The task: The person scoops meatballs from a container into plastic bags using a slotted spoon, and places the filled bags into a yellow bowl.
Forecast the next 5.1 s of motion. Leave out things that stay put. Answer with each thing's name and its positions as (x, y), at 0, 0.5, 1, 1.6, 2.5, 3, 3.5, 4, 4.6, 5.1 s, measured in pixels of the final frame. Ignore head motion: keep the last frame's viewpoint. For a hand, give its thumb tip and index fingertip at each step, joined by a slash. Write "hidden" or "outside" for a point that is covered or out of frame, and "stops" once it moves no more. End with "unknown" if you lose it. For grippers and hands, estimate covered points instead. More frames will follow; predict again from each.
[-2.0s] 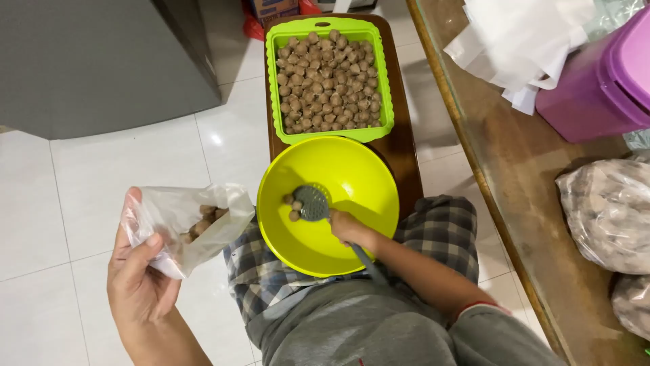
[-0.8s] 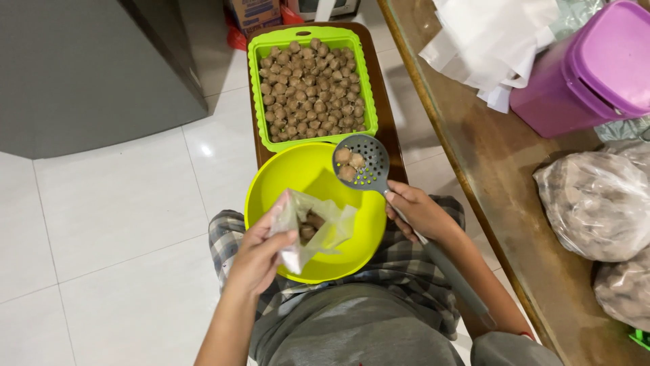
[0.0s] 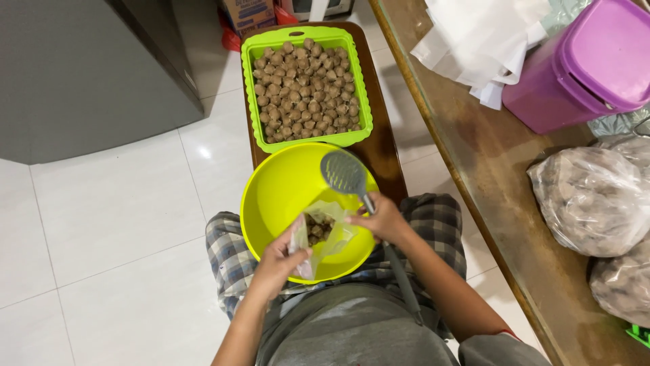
clear plastic bag with meatballs: (321, 233) (321, 237) (333, 224) (332, 232) (404, 233) (352, 208) (311, 212) (311, 208) (365, 212) (404, 215)
gray slotted spoon: (370, 206) (373, 217) (369, 215) (373, 210) (491, 202) (423, 192) (371, 191) (375, 189) (435, 195) (471, 202)
yellow plastic bowl: (310, 212) (310, 212) (310, 212) (310, 212) (184, 219) (150, 287) (196, 308) (193, 308) (195, 301) (195, 301)
left hand: (311, 247)/(302, 215) (307, 265)/(295, 234) (330, 237)/(316, 213) (270, 242)/(262, 222) (158, 285)/(151, 274) (174, 316)/(164, 321) (218, 326)/(221, 333) (209, 311)/(211, 313) (266, 142)/(265, 132) (319, 170)/(313, 138)
right hand: (348, 222)/(360, 204) (365, 226)/(365, 215) (359, 227)/(354, 209) (357, 224)/(353, 197) (474, 213)/(470, 171) (404, 195)/(403, 166) (353, 195)/(352, 167) (357, 194)/(357, 167) (418, 200)/(414, 173) (456, 207)/(448, 179)

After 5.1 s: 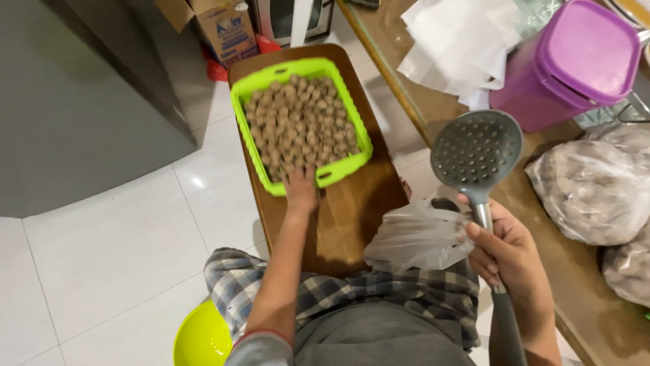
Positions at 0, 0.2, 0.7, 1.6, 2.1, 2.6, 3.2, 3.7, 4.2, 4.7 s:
clear plastic bag with meatballs: (418, 238) (423, 234) (396, 232) (361, 248) (366, 246) (367, 242) (343, 257) (307, 247) (321, 245) (324, 245)
gray slotted spoon: (483, 219) (488, 215) (466, 220) (441, 260) (447, 259) (413, 218) (388, 201) (382, 201) (376, 204) (388, 207)
green basket of meatballs: (302, 125) (312, 158) (340, 220) stops
left hand: (320, 194)/(311, 163) (331, 228)/(330, 199) (344, 295)/(352, 286) (309, 246)/(322, 246) (329, 253)/(322, 244) (352, 241)/(351, 239) (303, 250)/(316, 237) (267, 248)/(274, 233) (287, 239)/(289, 221) (297, 237)/(302, 220)
right hand: (469, 226)/(456, 198) (473, 223)/(460, 199) (447, 239)/(435, 221) (431, 269)/(418, 254) (440, 259)/(422, 246) (410, 206)/(411, 200) (386, 198)/(384, 188) (374, 196)/(375, 190) (369, 199)/(368, 193) (382, 198)/(376, 194)

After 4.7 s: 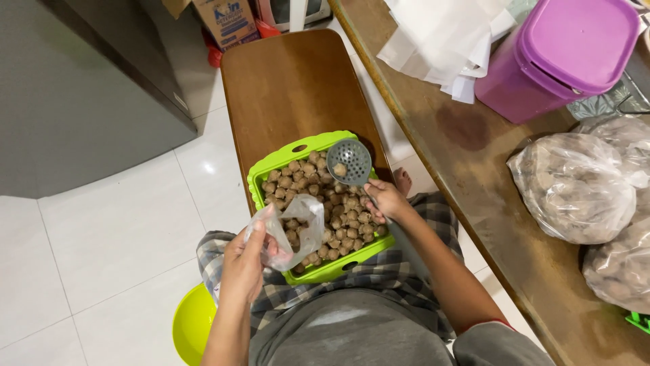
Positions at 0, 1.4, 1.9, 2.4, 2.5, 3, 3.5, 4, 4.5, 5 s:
clear plastic bag with meatballs: (289, 232) (278, 233) (279, 214) (282, 232) (277, 235) (262, 248) (276, 247) (277, 248) (274, 237) (284, 232)
gray slotted spoon: (372, 196) (361, 215) (353, 249) (362, 231) (376, 202) (363, 174) (368, 187) (371, 197) (370, 207) (375, 209)
left hand: (260, 223)/(270, 206) (267, 237)/(232, 200) (284, 228)/(289, 241) (294, 247)/(274, 210) (276, 254)/(250, 216) (223, 247)/(229, 250) (241, 238)/(254, 236) (241, 236)/(254, 234) (239, 236)/(253, 231) (256, 235)/(266, 222)
right hand: (364, 187)/(361, 183) (352, 204)/(341, 201) (349, 249)/(337, 214) (354, 222)/(352, 237) (366, 194)/(364, 207) (362, 169)/(364, 161) (368, 191)/(367, 183) (361, 190)/(360, 194) (355, 195)/(361, 207) (364, 196)/(358, 203)

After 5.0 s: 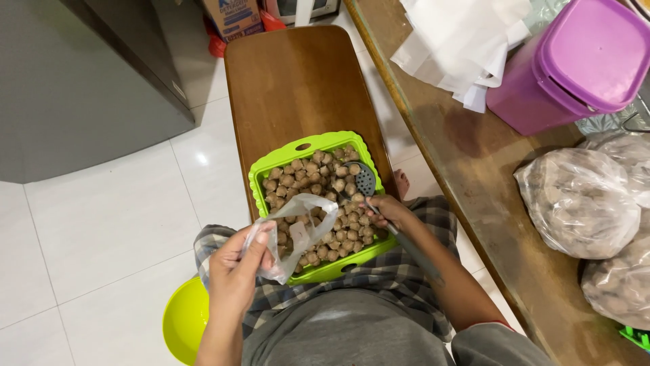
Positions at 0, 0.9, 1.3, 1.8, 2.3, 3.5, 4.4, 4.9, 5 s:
clear plastic bag with meatballs: (291, 235) (313, 236) (303, 243) (284, 229) (300, 228) (291, 242) stops
gray slotted spoon: (376, 211) (380, 228) (372, 250) (346, 246) (368, 227) (371, 181) (362, 188) (370, 200) (371, 200)
left hand: (262, 237)/(272, 224) (281, 225)/(286, 209) (281, 225)/(287, 209) (320, 222)/(319, 202) (265, 230)/(265, 210) (257, 248)/(265, 234) (253, 247)/(259, 227) (252, 249)/(263, 240) (252, 249)/(262, 239)
right hand: (366, 198)/(359, 204) (373, 215)/(361, 218) (359, 239)/(357, 253) (326, 236)/(333, 251) (356, 235)/(362, 228) (370, 183)/(367, 178) (355, 184)/(356, 191) (361, 191)/(359, 201) (364, 192)/(362, 202)

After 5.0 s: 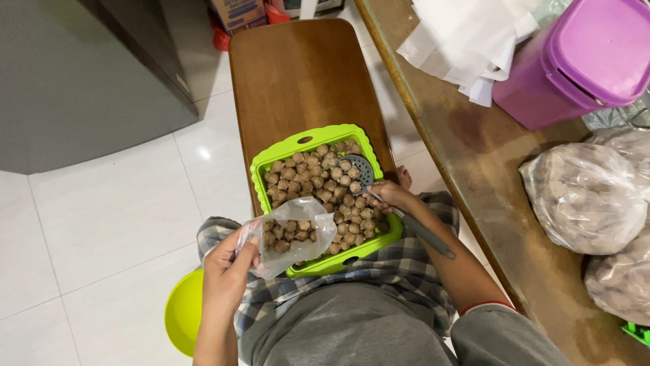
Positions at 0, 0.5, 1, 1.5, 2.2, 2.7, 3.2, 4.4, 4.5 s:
gray slotted spoon: (374, 195) (381, 202) (342, 234) (386, 168) (360, 173) (365, 183) (368, 202) (368, 208) (352, 221)
left hand: (254, 240)/(264, 231) (271, 237)/(276, 216) (274, 228)/(268, 205) (264, 238)/(264, 216) (259, 239)/(260, 218) (260, 236)/(258, 214) (260, 237)/(259, 214) (266, 237)/(266, 214) (265, 237)/(264, 213)
right hand: (366, 188)/(364, 198) (370, 190)/(362, 199) (332, 224)/(329, 228) (380, 167)/(382, 168) (359, 170)/(356, 169) (356, 175)/(360, 183) (359, 195)/(358, 199) (354, 194)/(346, 206) (340, 206)/(332, 215)

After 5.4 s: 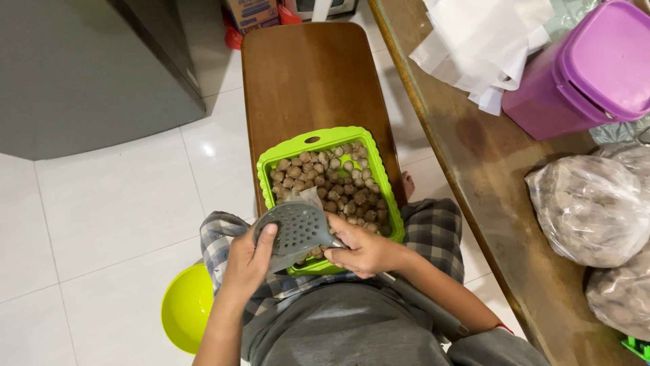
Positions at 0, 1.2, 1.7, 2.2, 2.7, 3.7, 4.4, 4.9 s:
clear plastic bag with meatballs: (291, 239) (292, 232) (290, 229) (289, 228) (297, 226) (291, 223) (288, 228) (287, 228)
gray slotted spoon: (343, 245) (377, 177) (373, 197) (373, 199) (381, 197) (371, 183) (376, 180) (370, 191)
left hand: (270, 221)/(280, 233) (266, 235)/(266, 220) (261, 228)/(262, 213) (259, 228)/(259, 214) (271, 228)/(266, 206) (258, 223)/(253, 204) (250, 232)/(246, 211) (250, 231)/(245, 210)
right hand: (332, 249)/(308, 209) (376, 174)/(378, 165) (364, 188)/(368, 193) (363, 188)/(357, 197) (372, 184)/(370, 195) (364, 168)/(362, 176) (372, 179)/(372, 176) (360, 184)/(366, 195)

